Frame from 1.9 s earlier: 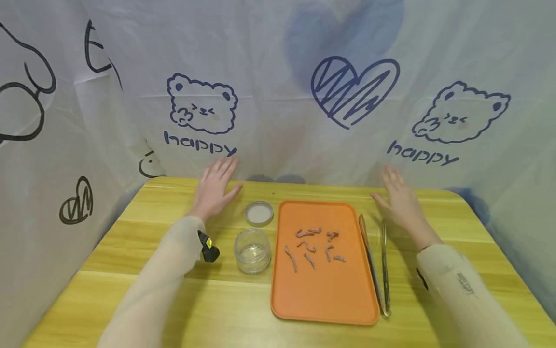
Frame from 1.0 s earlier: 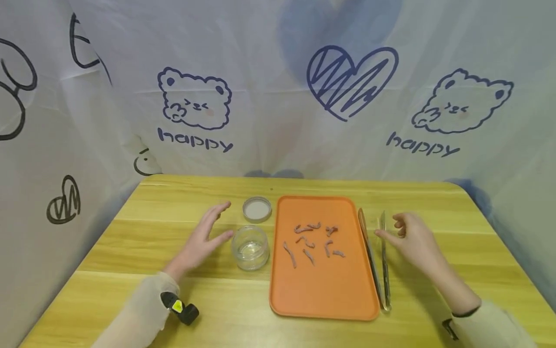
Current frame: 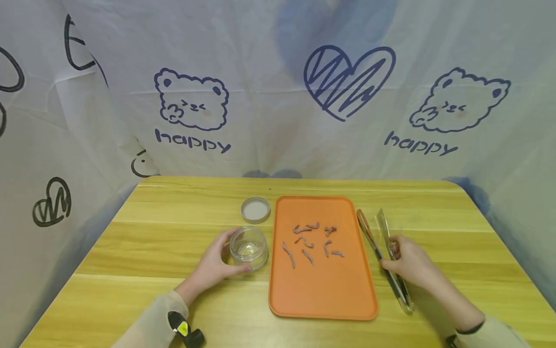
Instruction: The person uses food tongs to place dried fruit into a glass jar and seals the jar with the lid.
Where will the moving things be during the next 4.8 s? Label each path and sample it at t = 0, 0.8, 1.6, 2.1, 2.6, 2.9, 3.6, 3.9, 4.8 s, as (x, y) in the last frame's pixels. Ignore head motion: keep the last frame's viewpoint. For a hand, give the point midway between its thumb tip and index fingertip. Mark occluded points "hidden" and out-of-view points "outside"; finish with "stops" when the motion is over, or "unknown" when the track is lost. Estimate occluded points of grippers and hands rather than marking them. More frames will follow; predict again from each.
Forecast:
metal food tongs: (387, 260) (399, 254) (389, 231) (387, 233) (386, 235) (387, 233) (381, 222) (374, 220) (333, 218)
curled clump of dried fruit: (330, 231) (330, 231) (330, 231) (330, 231) (329, 228) (329, 224) (325, 209) (316, 209) (272, 213)
right hand: (377, 246) (388, 240) (382, 229) (375, 232) (373, 233) (375, 231) (372, 222) (365, 220) (328, 218)

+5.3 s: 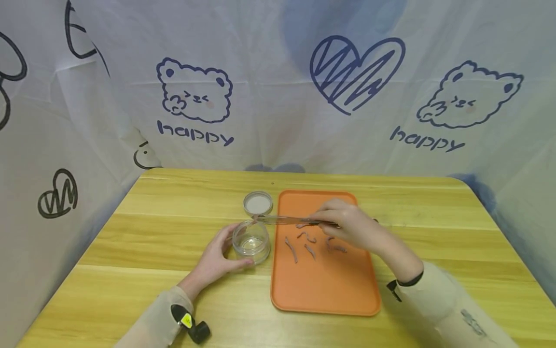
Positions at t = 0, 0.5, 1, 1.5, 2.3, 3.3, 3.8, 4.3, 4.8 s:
metal food tongs: (316, 221) (307, 227) (305, 228) (316, 221) (365, 214) (369, 219) (369, 219) (371, 219) (374, 214)
curled clump of dried fruit: (255, 218) (248, 231) (248, 233) (251, 244) stops
right hand: (311, 221) (301, 227) (298, 230) (309, 220) (353, 213) (359, 216) (358, 217) (361, 217) (363, 213)

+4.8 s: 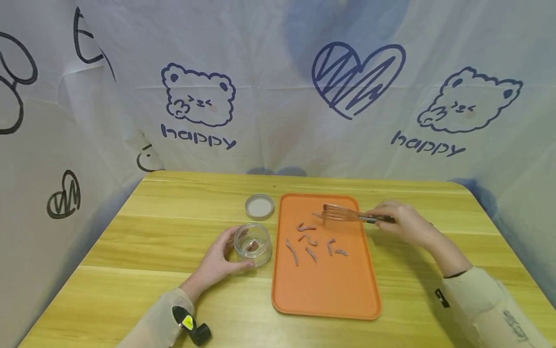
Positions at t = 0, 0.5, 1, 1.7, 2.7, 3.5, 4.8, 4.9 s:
metal food tongs: (375, 217) (370, 212) (353, 209) (321, 213) (308, 225) (307, 225) (381, 228) (385, 231)
short dried fruit strip: (319, 216) (313, 209) (293, 207) (261, 216) (247, 235) hidden hidden hidden
right hand: (365, 217) (360, 212) (345, 208) (315, 213) (300, 225) (300, 224) (368, 227) (372, 229)

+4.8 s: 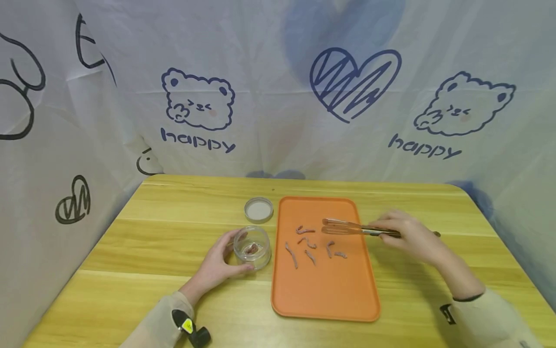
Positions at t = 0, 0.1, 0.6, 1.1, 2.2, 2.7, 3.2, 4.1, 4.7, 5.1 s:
metal food tongs: (379, 230) (383, 232) (383, 239) (384, 241) (384, 237) (382, 230) (363, 222) (315, 222) (306, 229) (306, 229)
hooked dried fruit strip: (329, 249) (329, 249) (329, 249) (330, 250) (326, 242) (322, 232) (302, 223) (257, 229) (249, 240) (249, 240)
right hand: (367, 229) (370, 230) (372, 236) (372, 238) (374, 235) (371, 228) (355, 220) (310, 221) (302, 228) (300, 229)

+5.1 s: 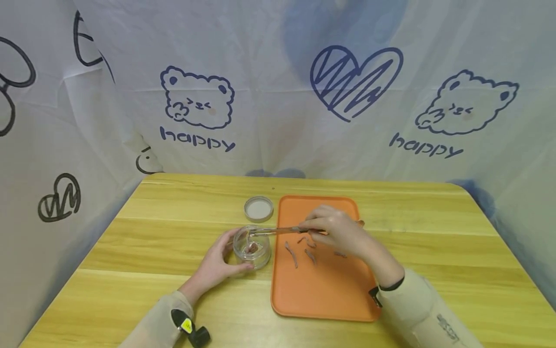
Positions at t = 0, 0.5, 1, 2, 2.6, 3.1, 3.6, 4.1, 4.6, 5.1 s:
metal food tongs: (306, 229) (315, 226) (347, 222) (360, 231) (360, 231) (363, 230) (363, 225) (359, 221) (336, 216) (314, 227)
curved dried fruit strip: (304, 231) (304, 231) (304, 231) (304, 231) (303, 228) (304, 227) (302, 219) (295, 214) (271, 214) (251, 232)
right hand: (299, 228) (309, 225) (339, 221) (351, 228) (351, 229) (354, 228) (354, 224) (351, 220) (330, 218) (309, 226)

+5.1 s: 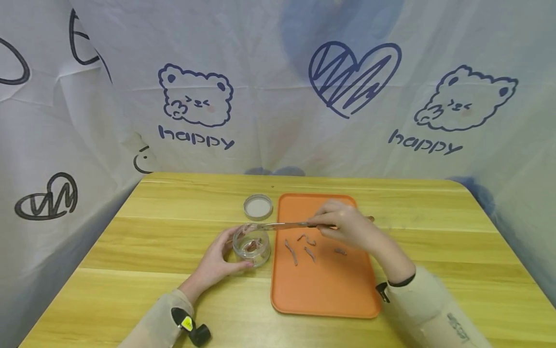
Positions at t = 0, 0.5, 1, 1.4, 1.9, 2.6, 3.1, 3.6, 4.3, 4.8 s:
metal food tongs: (314, 224) (311, 226) (324, 222) (350, 226) (366, 236) (366, 243) (367, 244) (366, 235) (354, 220) (323, 221)
wavy dried fruit strip: (307, 239) (307, 239) (307, 239) (307, 239) (307, 239) (307, 238) (306, 241) (301, 230) (287, 215) (256, 222)
right hand: (308, 223) (304, 226) (317, 222) (340, 223) (356, 235) (356, 240) (357, 240) (357, 233) (345, 220) (316, 221)

